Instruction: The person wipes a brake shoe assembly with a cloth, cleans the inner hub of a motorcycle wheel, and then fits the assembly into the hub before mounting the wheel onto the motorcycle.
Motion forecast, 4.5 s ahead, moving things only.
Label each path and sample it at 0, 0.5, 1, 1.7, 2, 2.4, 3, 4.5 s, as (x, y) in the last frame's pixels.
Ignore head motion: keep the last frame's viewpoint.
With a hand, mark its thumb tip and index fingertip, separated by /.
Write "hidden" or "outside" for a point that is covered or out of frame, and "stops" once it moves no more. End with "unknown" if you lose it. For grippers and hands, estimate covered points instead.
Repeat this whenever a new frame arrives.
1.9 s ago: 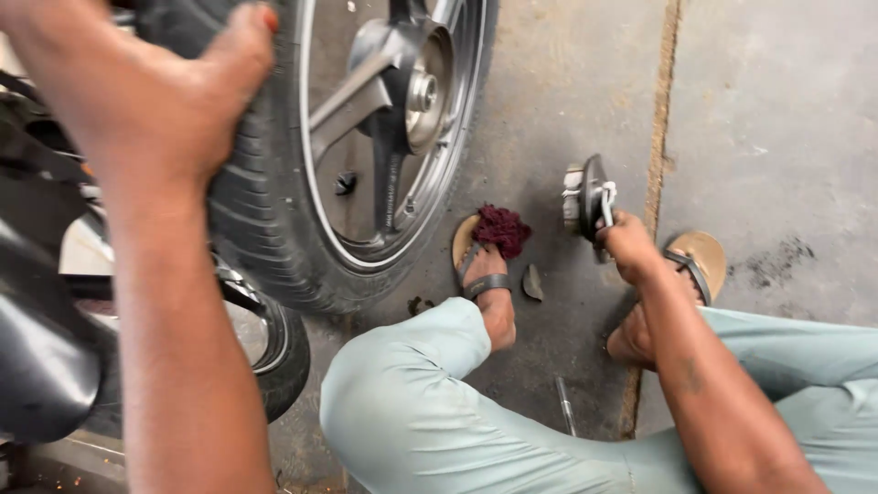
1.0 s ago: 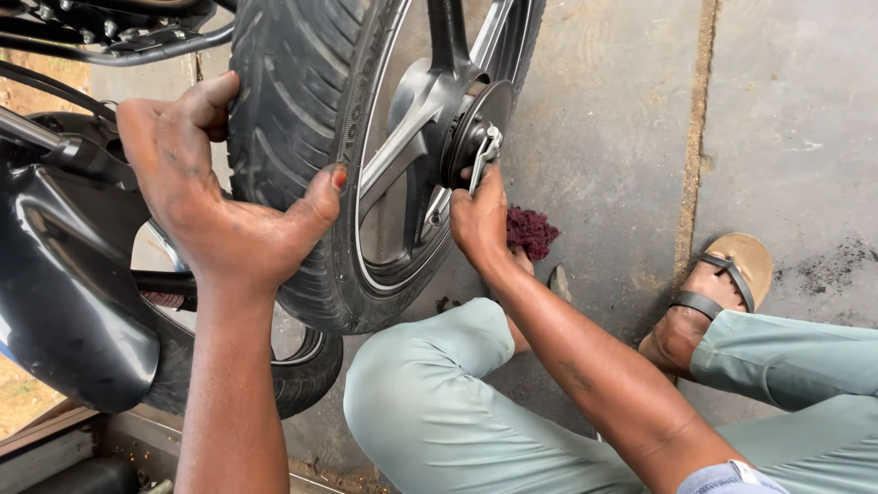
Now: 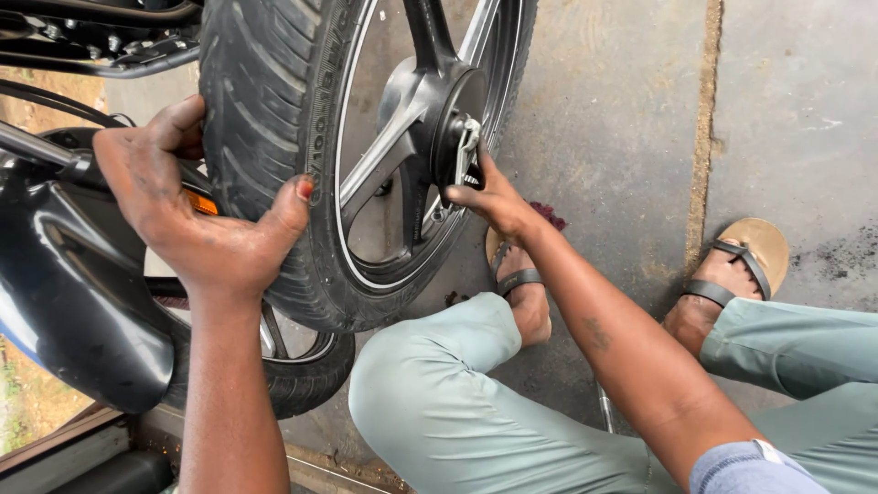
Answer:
black alloy motorcycle wheel with tyre: (373, 132) (380, 122) (385, 112) (382, 89) (363, 85) (344, 89) (319, 132) (344, 103)
brake shoe assembly with metal lever: (462, 136) (460, 144) (460, 145) (487, 124) (473, 120) (460, 114) (405, 106) (454, 108)
maroon cloth rag: (545, 217) (545, 217) (545, 217) (502, 96) (481, 150) (479, 81) (557, 122) (454, 252)
left hand: (300, 184)/(207, 125) (299, 200)/(202, 150) (297, 229)/(206, 185) (286, 231)/(184, 186) (275, 214)/(168, 171) (263, 201)/(163, 165) (181, 254)/(155, 239) (239, 204)/(145, 168)
right hand: (450, 196)/(481, 141) (445, 204)/(479, 145) (478, 194)/(485, 157) (481, 157)/(488, 120) (467, 200)/(468, 183) (470, 99)/(480, 70) (568, 117)/(559, 119) (449, 260)/(455, 254)

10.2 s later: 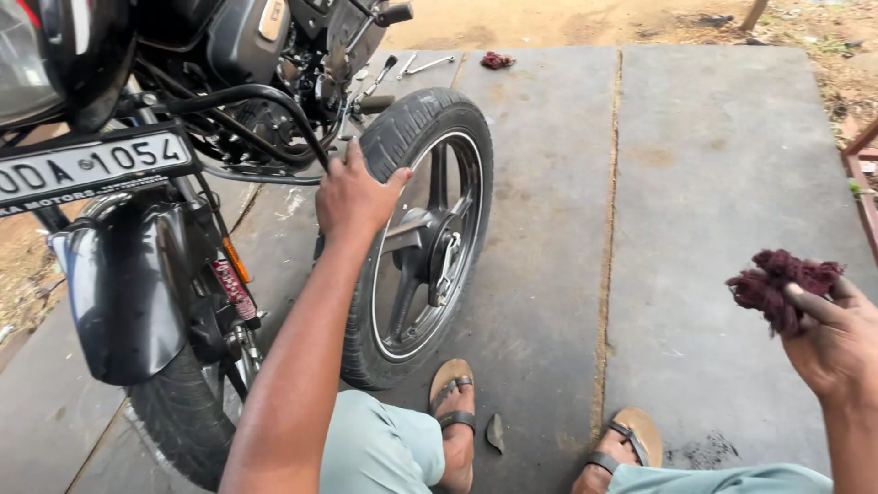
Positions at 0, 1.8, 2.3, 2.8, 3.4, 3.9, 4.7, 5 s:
black alloy motorcycle wheel with tyre: (409, 240) hidden hidden (391, 218) (381, 224) (438, 235) (425, 238) (428, 237)
maroon cloth rag: (779, 287) (761, 312) (764, 300) (778, 307) (779, 315) (856, 325) (849, 321) (825, 294)
right hand: (794, 283)/(801, 263) (786, 295)/(752, 307) (787, 299)/(772, 296) (784, 313)/(786, 300) (792, 314)/(800, 305) (864, 302)/(867, 303) outside (855, 294)/(870, 286)

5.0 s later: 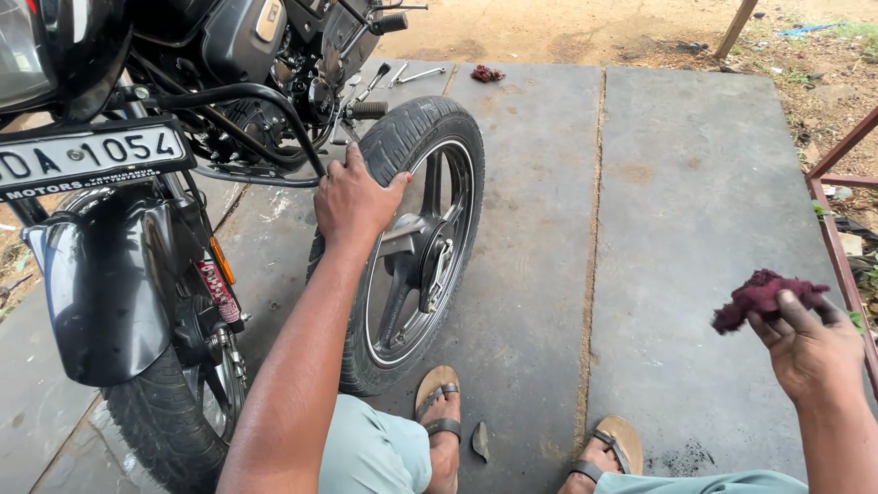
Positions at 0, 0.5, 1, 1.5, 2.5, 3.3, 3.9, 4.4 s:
black alloy motorcycle wheel with tyre: (405, 247) (399, 251) (367, 240) stops
maroon cloth rag: (764, 298) (787, 340) (749, 322) (736, 313) (728, 311) (750, 314) (751, 309) (743, 313)
left hand: (407, 180)/(346, 146) (390, 182)/(331, 157) (326, 189)/(331, 208) (324, 196)/(329, 204) (335, 193)/(316, 216) (319, 192)/(323, 202) (321, 196)/(327, 206) (324, 198)/(330, 207)
right hand: (788, 297)/(800, 289) (780, 322)/(799, 317) (775, 290)/(755, 300) (742, 297)/(743, 302) (738, 310)/(744, 302) (742, 308)/(760, 303) (742, 303)/(751, 296) (739, 296)/(759, 304)

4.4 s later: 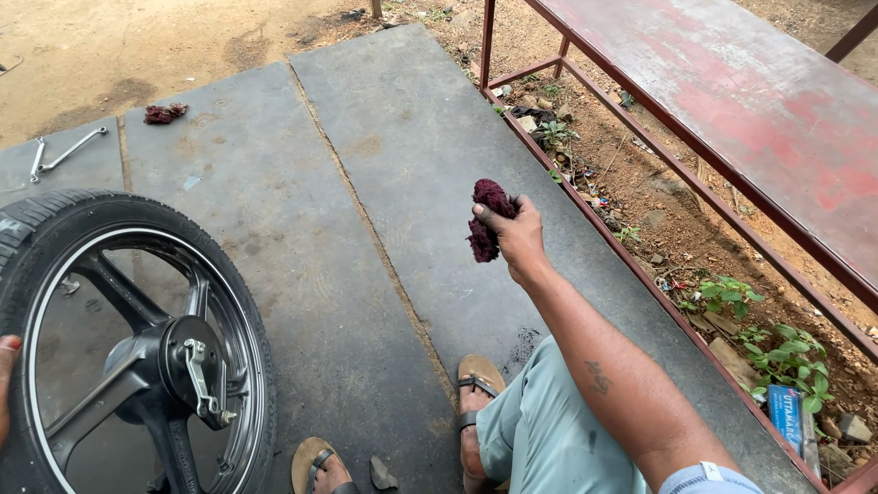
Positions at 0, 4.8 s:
right hand: (478, 208)/(494, 205) (487, 191)/(482, 191)

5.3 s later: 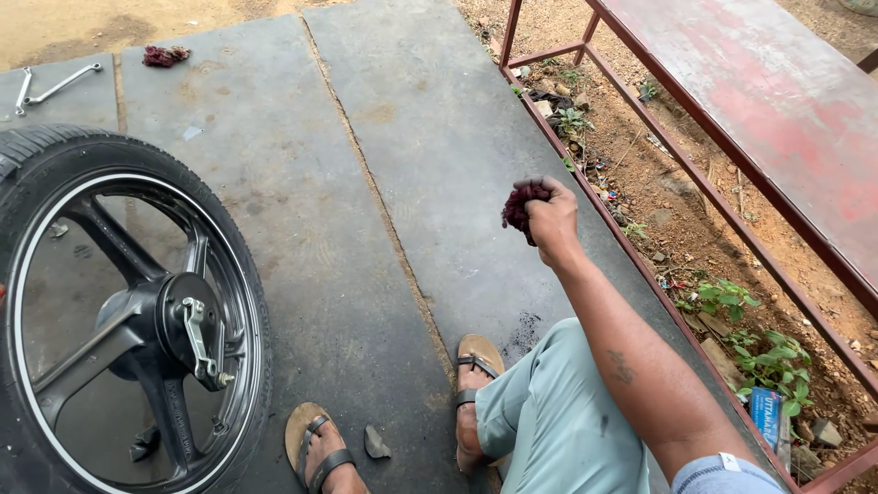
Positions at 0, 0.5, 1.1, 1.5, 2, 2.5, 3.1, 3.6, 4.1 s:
maroon cloth rag: (524, 206) (549, 223) (506, 277) (479, 322) (441, 265) (450, 267) (446, 265) stops
right hand: (528, 204)/(521, 186) (557, 199)/(546, 178) (506, 230)/(496, 240) (455, 278)/(449, 285) (431, 271)/(431, 249) (439, 257)/(438, 251) (438, 261)/(434, 250) (438, 254)/(436, 242) (437, 254)/(436, 241)

